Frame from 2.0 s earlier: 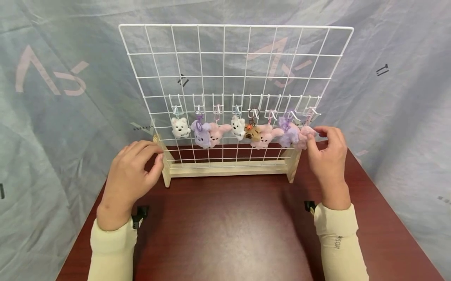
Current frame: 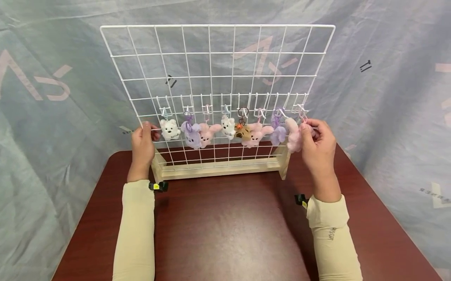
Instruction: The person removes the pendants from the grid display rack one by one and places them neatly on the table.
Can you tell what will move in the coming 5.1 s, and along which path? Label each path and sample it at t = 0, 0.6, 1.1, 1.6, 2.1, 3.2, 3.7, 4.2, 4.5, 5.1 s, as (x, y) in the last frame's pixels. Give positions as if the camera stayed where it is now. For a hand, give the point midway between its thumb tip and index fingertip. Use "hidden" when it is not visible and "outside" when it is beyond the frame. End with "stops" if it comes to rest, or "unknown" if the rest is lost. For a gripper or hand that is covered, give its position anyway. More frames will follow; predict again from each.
pink plush bunny pendant: (295, 135) (299, 133) (301, 139) (304, 137) (292, 154) (272, 188) (277, 197) (280, 205) stops
left hand: (152, 126) (151, 128) (147, 132) stops
right hand: (304, 124) (307, 119) (304, 121) (298, 132) (287, 139) (274, 181) (278, 192) (282, 199) (283, 201) (278, 192)

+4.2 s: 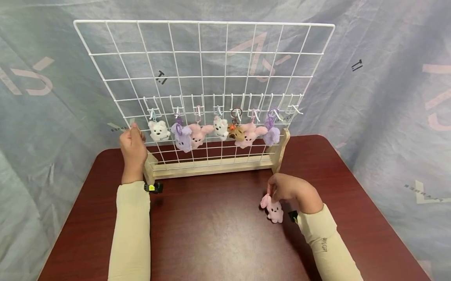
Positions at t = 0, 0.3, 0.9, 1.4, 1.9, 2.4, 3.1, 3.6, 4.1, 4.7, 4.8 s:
purple plush bunny pendant: (272, 133) (272, 133) (272, 133) (272, 133) (272, 133) (271, 134) (279, 135) (281, 134) (282, 133) (276, 147) (275, 149)
right hand: (274, 200) (275, 201) (271, 192) (264, 153) (267, 139) (267, 137) (279, 133) (282, 135) (286, 132) (277, 146) (274, 149)

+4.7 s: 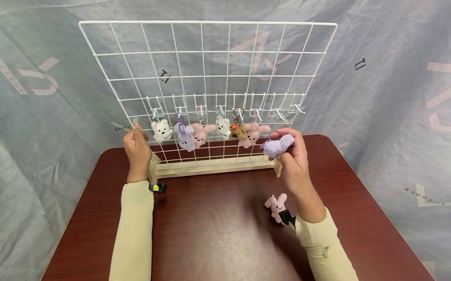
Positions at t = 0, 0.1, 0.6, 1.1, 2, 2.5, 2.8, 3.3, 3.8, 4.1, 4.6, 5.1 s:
purple plush bunny pendant: (278, 146) (276, 148) (273, 157) (264, 167) (258, 171) (258, 175) (260, 181) (261, 190) (261, 195) (261, 196) (260, 203) (258, 210)
right hand: (279, 145) (276, 148) (264, 155) (253, 158) (256, 159) (258, 169) (258, 176) (255, 183) (255, 189) (255, 189) (256, 194) (255, 202)

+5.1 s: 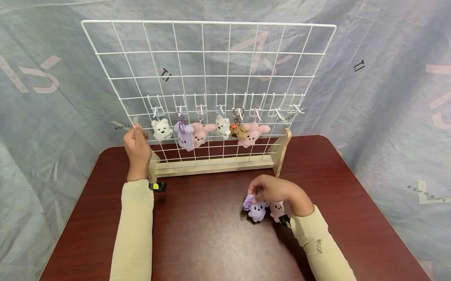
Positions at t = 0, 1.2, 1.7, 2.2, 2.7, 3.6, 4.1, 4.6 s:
pink plush bunny pendant: (252, 134) (252, 134) (252, 134) (252, 134) (253, 132) (250, 144) (253, 148) (252, 148)
right hand: (254, 201) (254, 202) (245, 185) (247, 155) (253, 148) (256, 143) (257, 150) (255, 142)

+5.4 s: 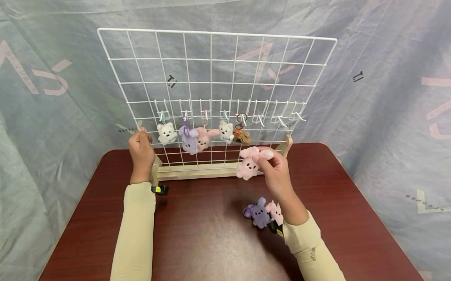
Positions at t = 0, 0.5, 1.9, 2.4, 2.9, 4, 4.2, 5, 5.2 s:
pink plush bunny pendant: (251, 162) (245, 169) (238, 189) (238, 201) (239, 206) (241, 213) stops
right hand: (255, 157) (250, 162) (238, 180) (236, 192) (238, 195) (240, 200) stops

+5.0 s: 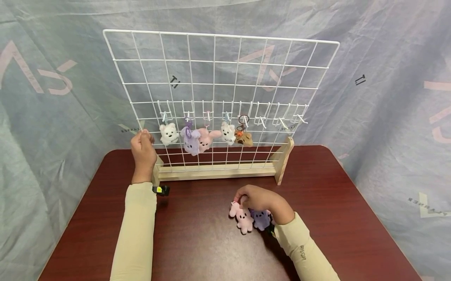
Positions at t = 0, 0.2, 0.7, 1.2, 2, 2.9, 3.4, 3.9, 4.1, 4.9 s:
brown plush capybara pendant: (245, 139) (245, 139) (245, 139) (245, 139) (245, 139) (244, 142) (243, 147) (246, 153) (247, 153) (249, 154)
right hand: (240, 206) (241, 205) (237, 195) (234, 167) (241, 149) (241, 142) (244, 143) (245, 143) (244, 143) (246, 150)

